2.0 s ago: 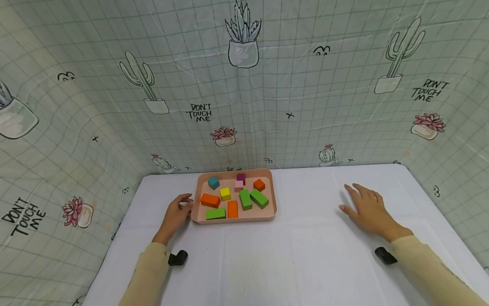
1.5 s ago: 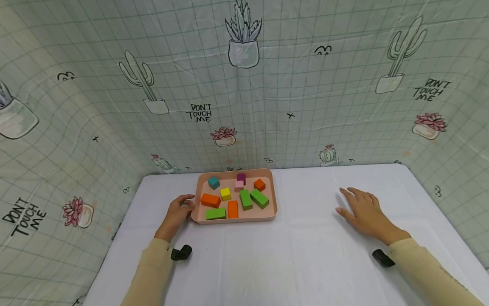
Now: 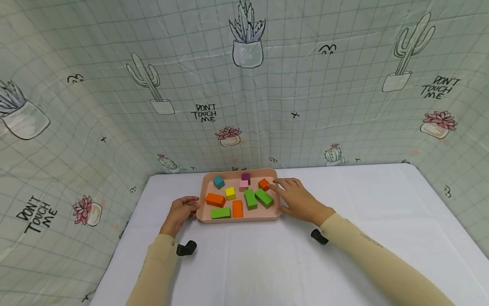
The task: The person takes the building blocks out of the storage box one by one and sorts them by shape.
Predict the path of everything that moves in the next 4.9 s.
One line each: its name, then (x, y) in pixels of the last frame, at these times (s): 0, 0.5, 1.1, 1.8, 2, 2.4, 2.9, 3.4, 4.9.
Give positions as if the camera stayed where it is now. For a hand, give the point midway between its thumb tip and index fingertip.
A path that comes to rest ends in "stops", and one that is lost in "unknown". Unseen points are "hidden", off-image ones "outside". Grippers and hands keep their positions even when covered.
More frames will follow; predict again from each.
green rectangular block: (264, 198) (264, 198) (264, 198) (264, 199) (264, 199) (264, 200) (274, 191) (292, 185) (289, 184)
right hand: (274, 197) (266, 198) (268, 198) (265, 199) (264, 198) (264, 199) (273, 191) (293, 184) (288, 183)

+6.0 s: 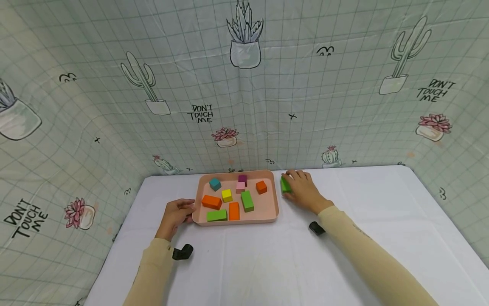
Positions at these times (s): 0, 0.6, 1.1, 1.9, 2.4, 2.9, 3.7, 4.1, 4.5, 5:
orange cube: (261, 186) (261, 186) (261, 187) (261, 191) (278, 187) (292, 199) (289, 208) stops
right hand: (284, 184) (267, 186) (264, 187) (262, 189) (279, 187) (294, 198) (289, 207) stops

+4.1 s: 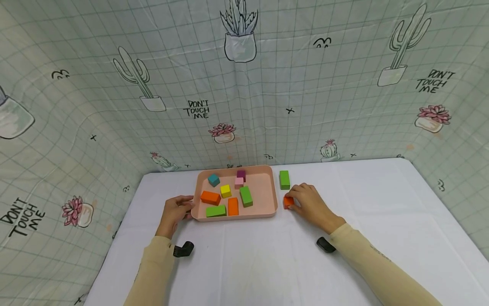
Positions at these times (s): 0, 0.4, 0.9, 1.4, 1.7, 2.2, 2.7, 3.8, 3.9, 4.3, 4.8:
green rectangular block: (246, 196) (246, 196) (246, 196) (246, 196) (246, 196) (246, 196) (246, 196) (248, 196) (249, 195) (266, 187) (295, 181)
right hand: (288, 202) (288, 202) (289, 201) (288, 201) (288, 201) (269, 195) (251, 192) (247, 195) (249, 194) (268, 187) (295, 181)

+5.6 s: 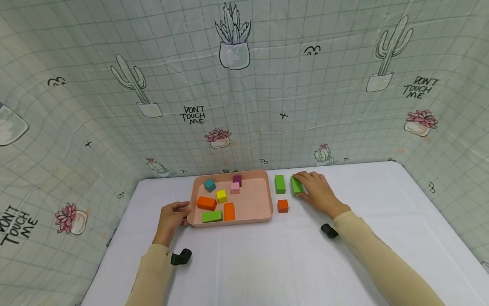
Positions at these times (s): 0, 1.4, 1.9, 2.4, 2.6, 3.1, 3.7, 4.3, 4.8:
orange rectangular block: (229, 212) (229, 212) (229, 212) (229, 212) (229, 212) (229, 212) (227, 210) (228, 210) (245, 203)
right hand: (296, 185) (290, 183) (268, 191) (245, 204) (240, 206) (232, 208) (231, 208) (228, 209) (246, 203)

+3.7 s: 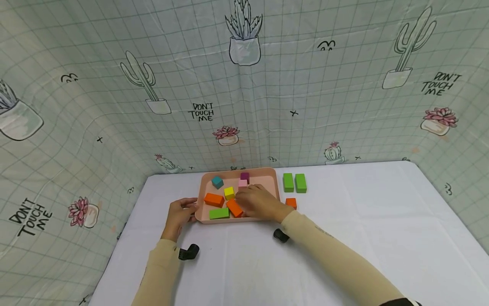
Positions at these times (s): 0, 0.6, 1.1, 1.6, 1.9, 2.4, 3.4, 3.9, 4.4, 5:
orange rectangular block: (235, 207) (236, 208) (253, 201) (281, 187) (300, 185) (322, 184) (316, 185) stops
right hand: (239, 206) (236, 206) (253, 201) (281, 188) (301, 185) (322, 184) (316, 184) (314, 183) (313, 182) (305, 182)

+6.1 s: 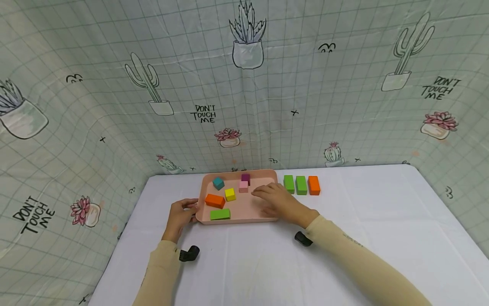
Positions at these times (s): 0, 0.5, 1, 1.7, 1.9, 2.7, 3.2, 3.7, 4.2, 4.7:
green rectangular block: (220, 214) (220, 214) (220, 214) (220, 214) (220, 214) (220, 216) (222, 217) (235, 210) (269, 198) (310, 185)
right hand: (258, 202) (246, 205) (238, 211) (227, 212) (225, 213) (222, 216) (221, 216) (234, 207) (271, 197) (312, 185)

